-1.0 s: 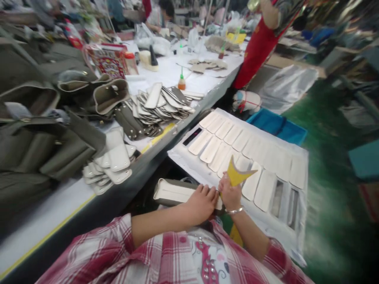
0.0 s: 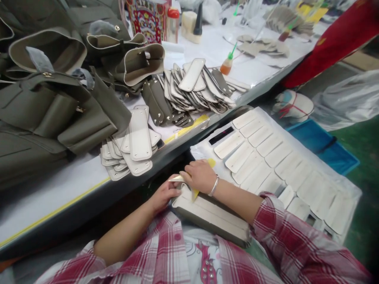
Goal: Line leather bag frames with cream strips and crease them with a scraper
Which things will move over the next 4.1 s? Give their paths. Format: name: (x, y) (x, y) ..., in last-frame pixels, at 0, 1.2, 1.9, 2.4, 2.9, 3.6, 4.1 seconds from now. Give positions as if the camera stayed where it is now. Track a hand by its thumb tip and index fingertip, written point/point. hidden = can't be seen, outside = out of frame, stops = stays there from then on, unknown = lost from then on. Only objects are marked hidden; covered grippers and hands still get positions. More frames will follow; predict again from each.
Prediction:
yellow scraper: (202, 177) (190, 167) (193, 170) (199, 174) (211, 186) (241, 242) (171, 249)
olive leather bag with cream strip: (208, 213) (209, 202) (212, 206) (214, 202) (217, 213) (207, 218) (211, 228)
right hand: (181, 173)/(189, 174) (171, 180)/(179, 178) (175, 179)/(181, 179) (180, 178)/(185, 181) (190, 183)/(192, 185) (239, 240)/(234, 235) (175, 234)/(173, 231)

